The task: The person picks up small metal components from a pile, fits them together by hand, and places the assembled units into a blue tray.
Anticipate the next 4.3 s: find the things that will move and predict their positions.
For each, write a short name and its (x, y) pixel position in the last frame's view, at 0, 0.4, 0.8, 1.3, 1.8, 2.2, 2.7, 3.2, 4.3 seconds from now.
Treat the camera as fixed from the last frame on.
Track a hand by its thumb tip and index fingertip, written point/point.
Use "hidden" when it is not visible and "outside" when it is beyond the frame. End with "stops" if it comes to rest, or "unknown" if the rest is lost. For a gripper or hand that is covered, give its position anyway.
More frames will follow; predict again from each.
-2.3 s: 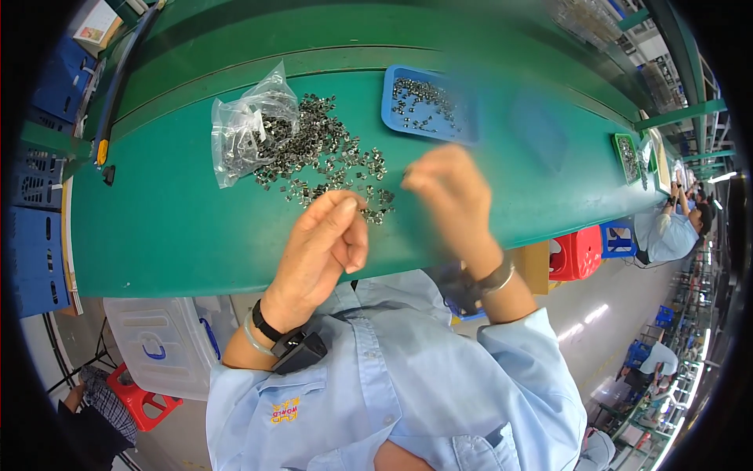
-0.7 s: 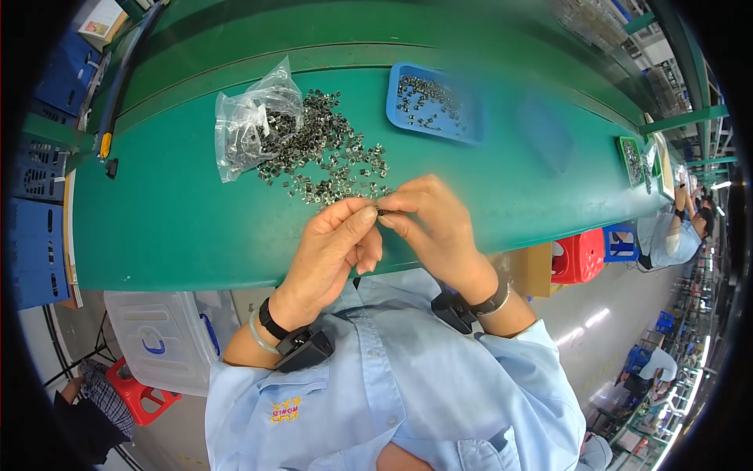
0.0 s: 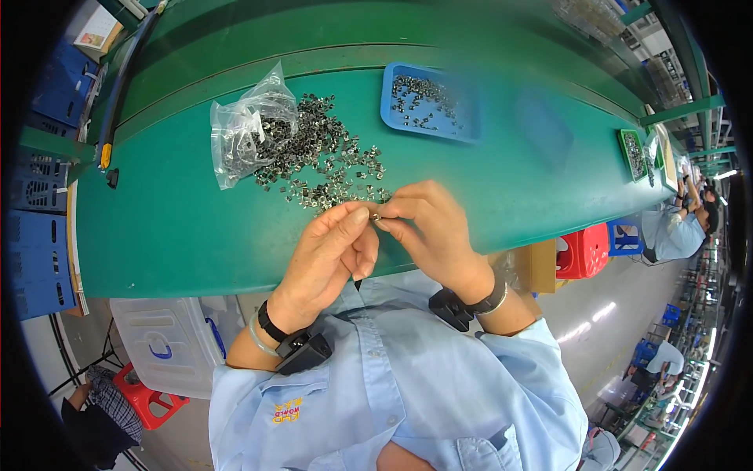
left hand: (364, 212)/(379, 214) (363, 214)/(374, 218) (365, 218)/(371, 224) (366, 216)/(367, 223) (354, 217)/(366, 224) (360, 220)/(366, 225) (358, 211)/(367, 224) (367, 220)/(368, 227) (342, 203)/(355, 199)
right hand: (384, 223)/(389, 209) (383, 226)/(389, 214) (382, 231)/(385, 220) (382, 229)/(385, 219) (377, 235)/(382, 224) (379, 235)/(382, 224) (379, 232)/(382, 222) (375, 238)/(381, 227) (416, 127)/(418, 114)

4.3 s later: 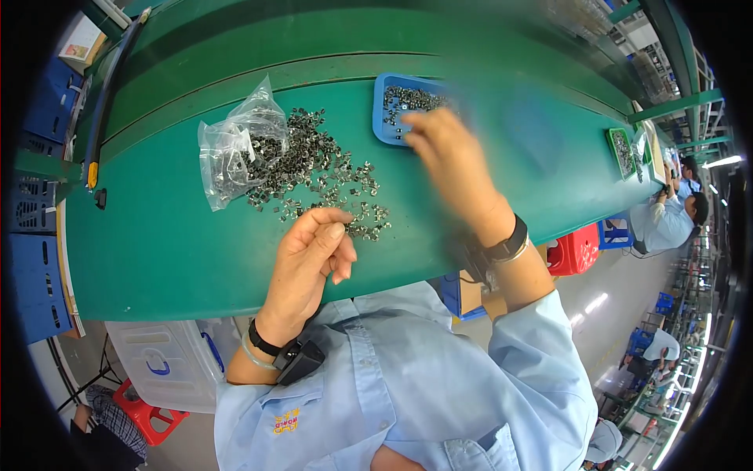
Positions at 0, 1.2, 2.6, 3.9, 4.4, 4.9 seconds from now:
small dark metal component: hidden (367, 234) (373, 250) (370, 242) (370, 241) (370, 234)
left hand: (337, 224)/(349, 218) (354, 231)/(368, 233) (358, 245)/(365, 251) (360, 239)/(364, 242) (358, 233)/(363, 238) (361, 228)/(369, 229)
right hand: (408, 141)/(410, 128) (375, 240)/(377, 228) (377, 258)/(381, 248) (373, 252)/(378, 244) (374, 249)/(378, 240) (378, 240)/(380, 232)

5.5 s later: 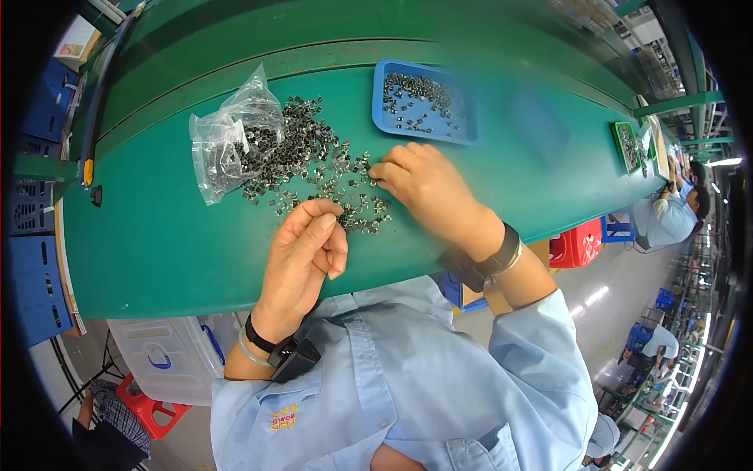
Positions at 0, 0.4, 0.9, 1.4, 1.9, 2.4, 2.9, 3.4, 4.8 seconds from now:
small dark metal component: (373, 179) (386, 186) (375, 213) (370, 223) (372, 230) (371, 237) (371, 235) (369, 238) (375, 232)
left hand: (326, 216)/(339, 212) (350, 218)/(364, 214) (361, 211)/(371, 214) (356, 217)/(367, 222) (354, 226)/(371, 230) (357, 233)/(364, 238) (359, 231)/(362, 236) (350, 230)/(362, 236) (358, 225)/(369, 230)
right hand: (388, 185)/(380, 176) (396, 196)/(394, 190) (384, 220)/(383, 209) (379, 233)/(381, 222) (379, 239)/(382, 225) (375, 242)/(378, 230) (374, 240)/(378, 230) (374, 246)/(377, 235) (379, 235)/(383, 227)

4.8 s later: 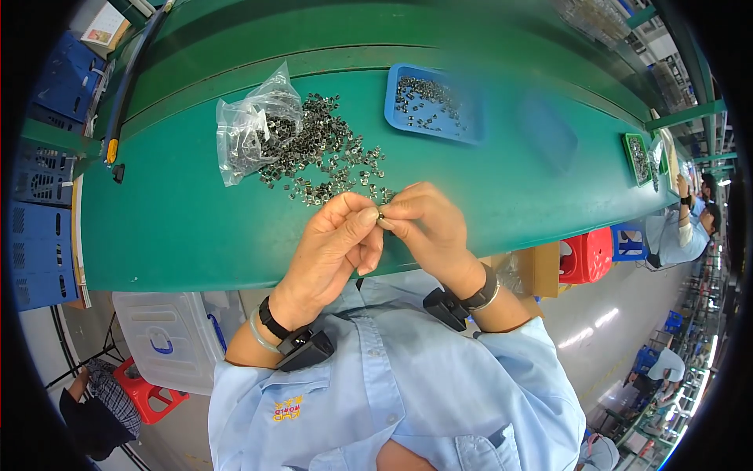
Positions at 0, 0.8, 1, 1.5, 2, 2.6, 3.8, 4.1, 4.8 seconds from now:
small dark metal component: hidden (391, 205) (394, 202) (377, 213) (370, 213) (373, 217) (374, 223) stops
left hand: (364, 206)/(374, 213) (345, 208)/(357, 208) (356, 212)/(367, 212) (365, 210)/(379, 214) (357, 209)/(369, 209) (362, 211)/(367, 215) (361, 218)/(366, 221) (362, 211)/(366, 218) (367, 207)/(373, 219)
right hand: (384, 220)/(388, 211) (406, 216)/(400, 206) (403, 210)/(398, 199) (385, 221)/(382, 206) (381, 221)/(381, 209) (379, 224)/(382, 213) (378, 231)/(382, 222) (379, 227)/(383, 218) (381, 225)/(387, 218)

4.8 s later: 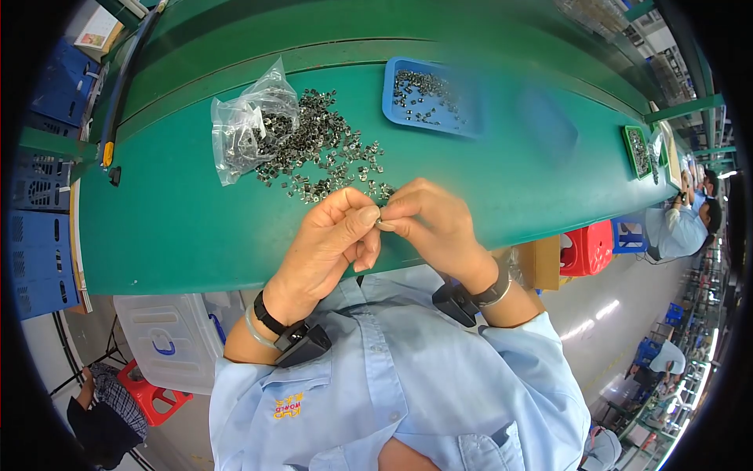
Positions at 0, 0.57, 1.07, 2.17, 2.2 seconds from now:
small dark metal component: hidden hidden (395, 196) (370, 206) (370, 206)
left hand: (367, 204)/(373, 216) (320, 189)/(337, 193) (359, 200)/(371, 203) (357, 204)/(364, 204) (356, 204)/(363, 204)
right hand: (381, 222)/(388, 215) (437, 112)/(438, 98) (402, 206)/(401, 190) (377, 213)/(373, 199) (378, 213)/(372, 199)

